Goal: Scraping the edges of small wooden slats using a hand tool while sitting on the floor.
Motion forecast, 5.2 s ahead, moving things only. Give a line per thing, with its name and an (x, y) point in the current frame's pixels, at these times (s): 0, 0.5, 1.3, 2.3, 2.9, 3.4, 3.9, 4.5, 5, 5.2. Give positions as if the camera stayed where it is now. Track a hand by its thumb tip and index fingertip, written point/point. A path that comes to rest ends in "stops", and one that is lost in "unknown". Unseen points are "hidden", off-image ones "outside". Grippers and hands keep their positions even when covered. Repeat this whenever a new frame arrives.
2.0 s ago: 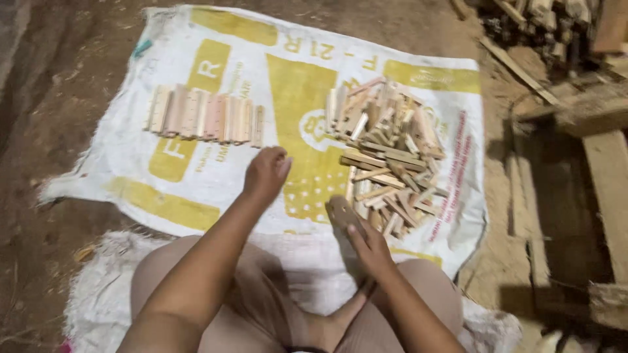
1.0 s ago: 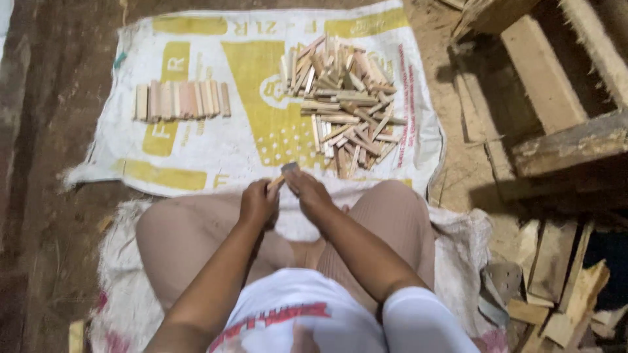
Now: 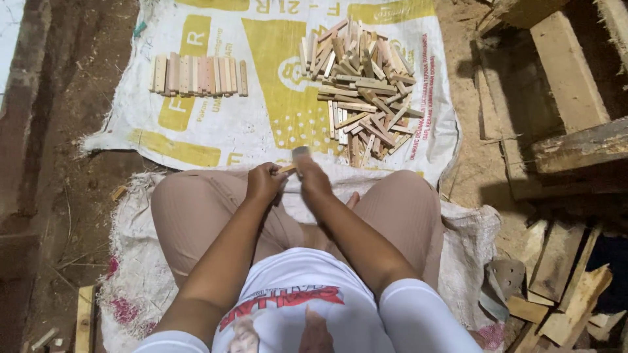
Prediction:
grey sanding tool: (302, 158) (281, 166) (279, 162) (280, 162) (304, 153) (292, 159) (307, 157) (279, 161) (306, 155) (280, 161)
left hand: (284, 178)/(281, 173) (282, 176)/(279, 172) (282, 173)/(281, 173) (279, 177)/(274, 152) (283, 171)/(274, 149) (284, 173)/(275, 152) (284, 172)/(278, 164) (285, 170)/(270, 149) (286, 172)/(266, 144) (285, 174)/(267, 144)
right hand: (293, 162)/(293, 162) (289, 185)/(277, 169) (287, 186)/(278, 164) (278, 174)/(279, 173) (304, 154)/(304, 155) (287, 168)/(285, 164) (314, 177)/(307, 155) (285, 163)/(283, 159) (302, 152)/(307, 154) (286, 185)/(279, 166)

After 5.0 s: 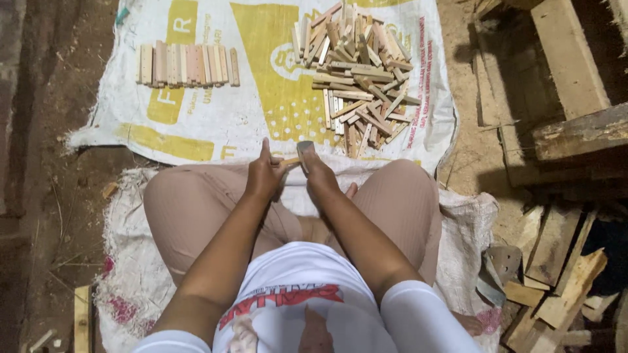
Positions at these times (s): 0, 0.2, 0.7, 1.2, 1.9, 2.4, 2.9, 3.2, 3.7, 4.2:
grey sanding tool: (306, 152) (279, 158) (290, 155) (306, 152) (278, 162) (302, 156) (306, 154) (308, 153) (307, 154) (286, 158)
left hand: (285, 168)/(264, 140) (284, 170)/(265, 140) (286, 168)/(270, 142) (290, 169)/(270, 146) (286, 170)/(269, 145) (290, 173)/(268, 145) (291, 174)/(272, 146) (291, 171)/(276, 150) (287, 165)/(285, 161) (294, 167)/(277, 147)
right hand: (303, 150)/(307, 151) (285, 183)/(278, 163) (290, 171)/(287, 157) (306, 147)/(308, 152) (286, 186)/(277, 163) (306, 169)/(298, 165) (303, 162)/(307, 156) (309, 149)/(316, 153) (317, 173)/(308, 155) (291, 155)/(289, 158)

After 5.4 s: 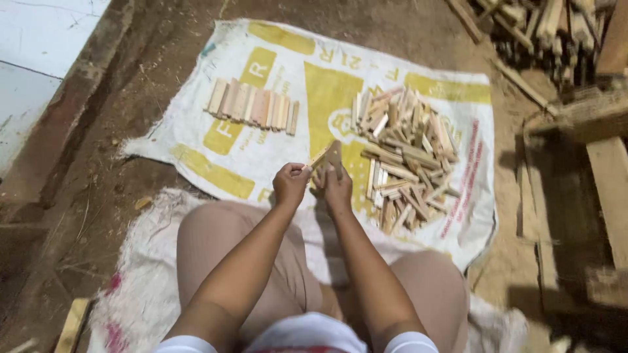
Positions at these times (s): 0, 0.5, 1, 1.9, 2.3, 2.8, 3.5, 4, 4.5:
grey sanding tool: (331, 159) (285, 98) (352, 191) (351, 220) (319, 227) (335, 212) (325, 214) (348, 215) (337, 203)
small wooden slat: (320, 156) (287, 110) stops
left hand: (307, 171)/(302, 168) (285, 125)/(278, 125) (333, 142)/(334, 133) (314, 224)/(311, 215) (308, 226)/(307, 225) (309, 222)/(308, 219) (311, 218)/(308, 225) (313, 223)/(311, 221) (316, 219)/(313, 219)
right hand: (321, 168)/(326, 160) (287, 109)/(288, 102) (357, 201)/(357, 198) (354, 234)/(355, 201) (325, 232)/(312, 227) (335, 219)/(332, 212) (323, 231)/(321, 222) (339, 239)/(345, 217) (336, 227)/(336, 205)

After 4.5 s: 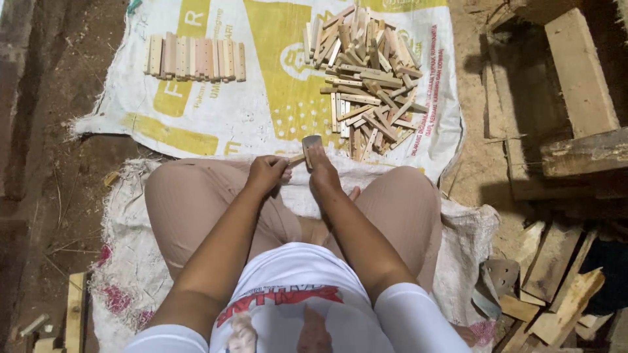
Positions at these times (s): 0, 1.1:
right hand: (316, 171)/(312, 149) (304, 155)/(300, 163)

